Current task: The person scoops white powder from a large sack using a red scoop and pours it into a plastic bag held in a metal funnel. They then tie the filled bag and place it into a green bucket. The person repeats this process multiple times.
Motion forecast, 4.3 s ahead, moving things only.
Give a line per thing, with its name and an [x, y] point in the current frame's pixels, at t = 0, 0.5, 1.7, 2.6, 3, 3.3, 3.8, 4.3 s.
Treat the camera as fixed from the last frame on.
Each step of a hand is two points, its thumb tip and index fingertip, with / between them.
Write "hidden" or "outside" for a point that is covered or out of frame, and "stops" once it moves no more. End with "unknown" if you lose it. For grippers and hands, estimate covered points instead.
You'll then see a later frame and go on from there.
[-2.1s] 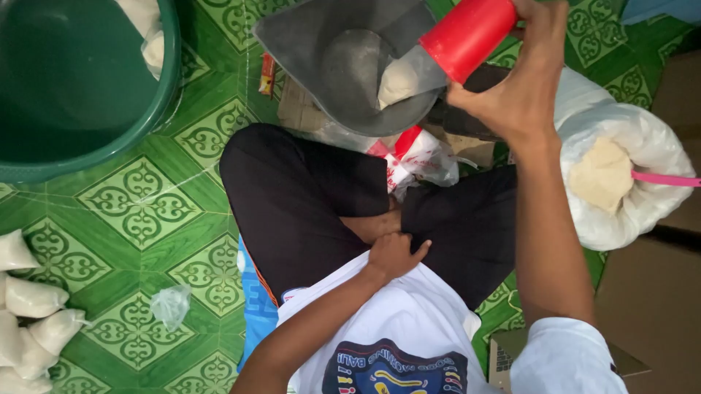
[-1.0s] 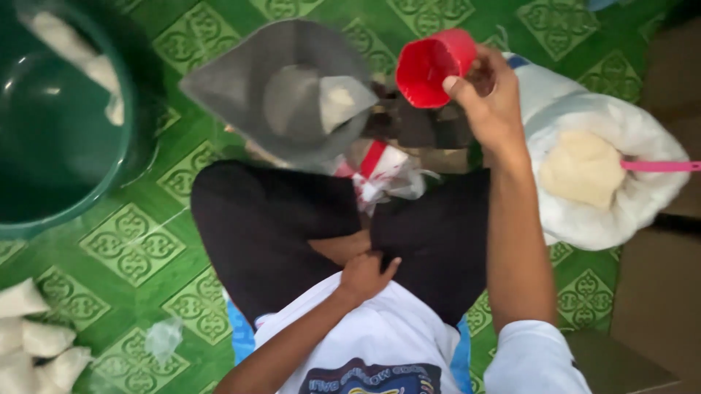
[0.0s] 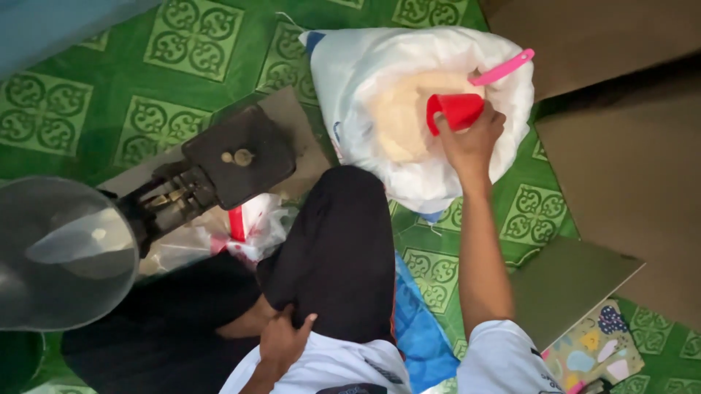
red plastic cup: [455, 113] [421, 114] [401, 132] stops
clear plastic bag of white powder: [88, 238] [88, 238] [88, 238] [112, 219] [108, 223] [109, 222] [108, 222] [97, 229]
left hand: [313, 314]/[292, 308] [313, 314]/[294, 308] [260, 327]/[257, 326] [121, 255]/[92, 234] [113, 263]/[97, 255] [118, 267]/[95, 253] [115, 260]/[86, 252] [100, 268]/[82, 254]
right hand: [439, 120]/[476, 103] [401, 124]/[447, 92] [191, 212]/[199, 187] [112, 195]/[114, 194] [104, 200]/[98, 199] [103, 206]/[99, 200] [76, 221]/[70, 205] [44, 229]/[42, 227]

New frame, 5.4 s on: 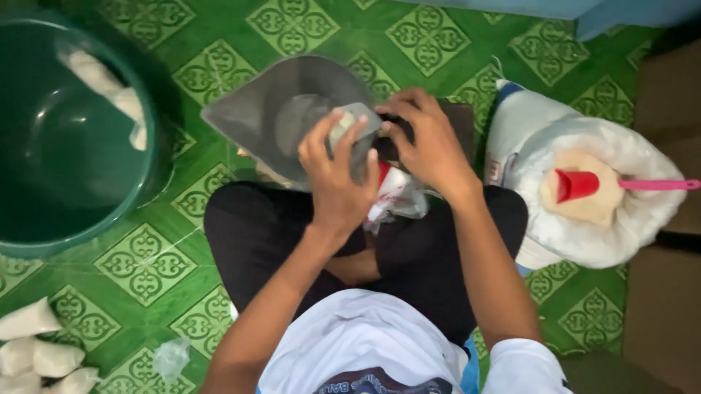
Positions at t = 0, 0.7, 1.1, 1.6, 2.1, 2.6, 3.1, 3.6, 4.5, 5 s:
red plastic cup: [576, 185] [583, 181] [576, 182] [597, 175] [573, 171] [583, 189] [605, 178] [587, 184] [592, 192] [592, 178]
left hand: [371, 150]/[364, 120] [496, 269]/[499, 236] stops
right hand: [385, 125]/[380, 111] [578, 173]/[589, 165] [572, 193]/[602, 182] [587, 195]/[635, 167] [570, 197]/[603, 160] [581, 210]/[616, 179] [590, 195]/[639, 171] [580, 190]/[619, 178] [618, 194]/[606, 199] [625, 184]/[605, 182]

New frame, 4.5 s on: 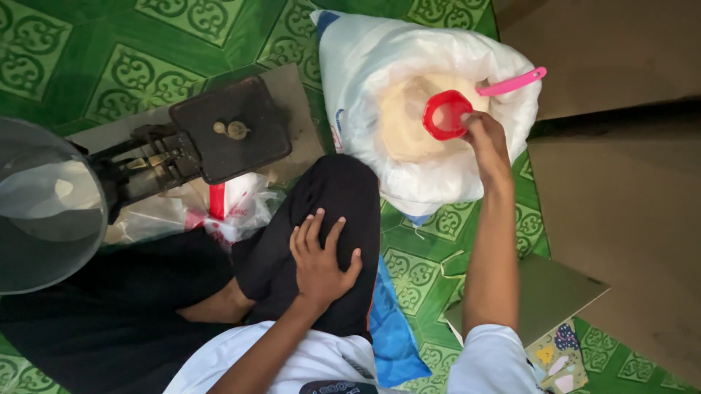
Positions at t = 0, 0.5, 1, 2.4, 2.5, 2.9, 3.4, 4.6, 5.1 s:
red plastic cup: [448, 115] [432, 106] [342, 111] outside outside outside outside outside outside
left hand: [357, 249]/[343, 220] [356, 252]/[343, 220] [304, 288]/[295, 258] [286, 301]/[277, 303] stops
right hand: [462, 115]/[458, 121] [453, 107]/[443, 107] [358, 106]/[358, 105] [17, 209]/outside [11, 213]/outside outside [4, 216]/outside outside outside

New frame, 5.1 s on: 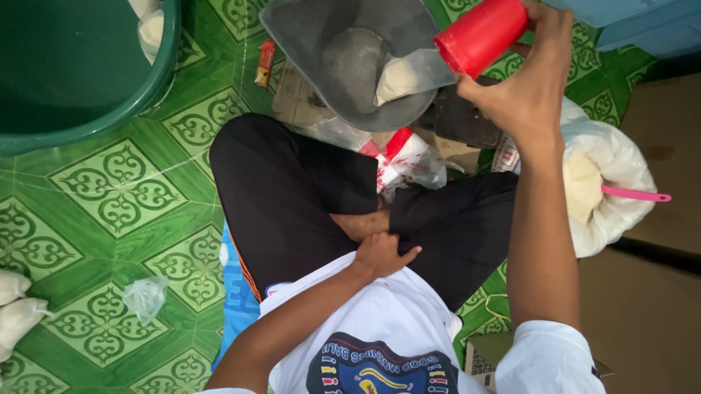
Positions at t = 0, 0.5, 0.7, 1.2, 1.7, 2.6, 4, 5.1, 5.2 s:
red plastic cup: [481, 36] [482, 35] [482, 34] [484, 41] [505, 60] [627, 158] [598, 189] stops
left hand: [419, 249]/[391, 250] [419, 249]/[392, 251] [419, 248]/[392, 250] [420, 249]/[393, 251] [420, 248]/[392, 251] [410, 247]/[386, 238] [386, 263]/[382, 238] [395, 267]/[403, 237] [396, 267]/[404, 236]
right hand: [462, 73]/[515, 5] [461, 70]/[515, 9] [460, 68]/[518, 7] [471, 68]/[519, 15] [525, 68]/[526, 42] [650, 162]/[638, 158] [586, 178]/[603, 193] [618, 203]/[607, 203] [619, 200]/[608, 200]

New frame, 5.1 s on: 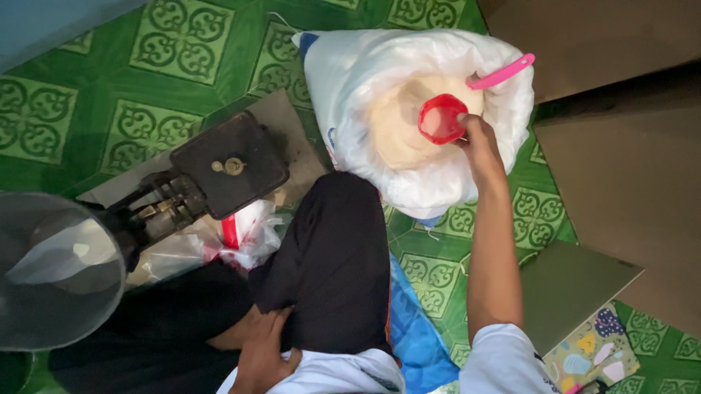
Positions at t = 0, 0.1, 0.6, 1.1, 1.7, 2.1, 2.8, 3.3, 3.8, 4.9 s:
red plastic cup: [442, 119] [441, 120] [415, 116] [290, 145] [80, 227] [43, 239] [2, 259] outside outside outside
left hand: [297, 348]/[294, 307] [296, 347]/[291, 308] [297, 345]/[293, 307] [292, 350]/[289, 318] [288, 356]/[286, 322] [288, 352]/[287, 331] [287, 353]/[290, 322] stops
right hand: [465, 119]/[458, 125] [461, 118]/[455, 120] [434, 112]/[430, 114] [299, 138]/[305, 124] [60, 235]/[91, 191] [48, 259]/[34, 199] [35, 277]/outside [33, 282]/outside [30, 285]/outside [24, 297]/outside

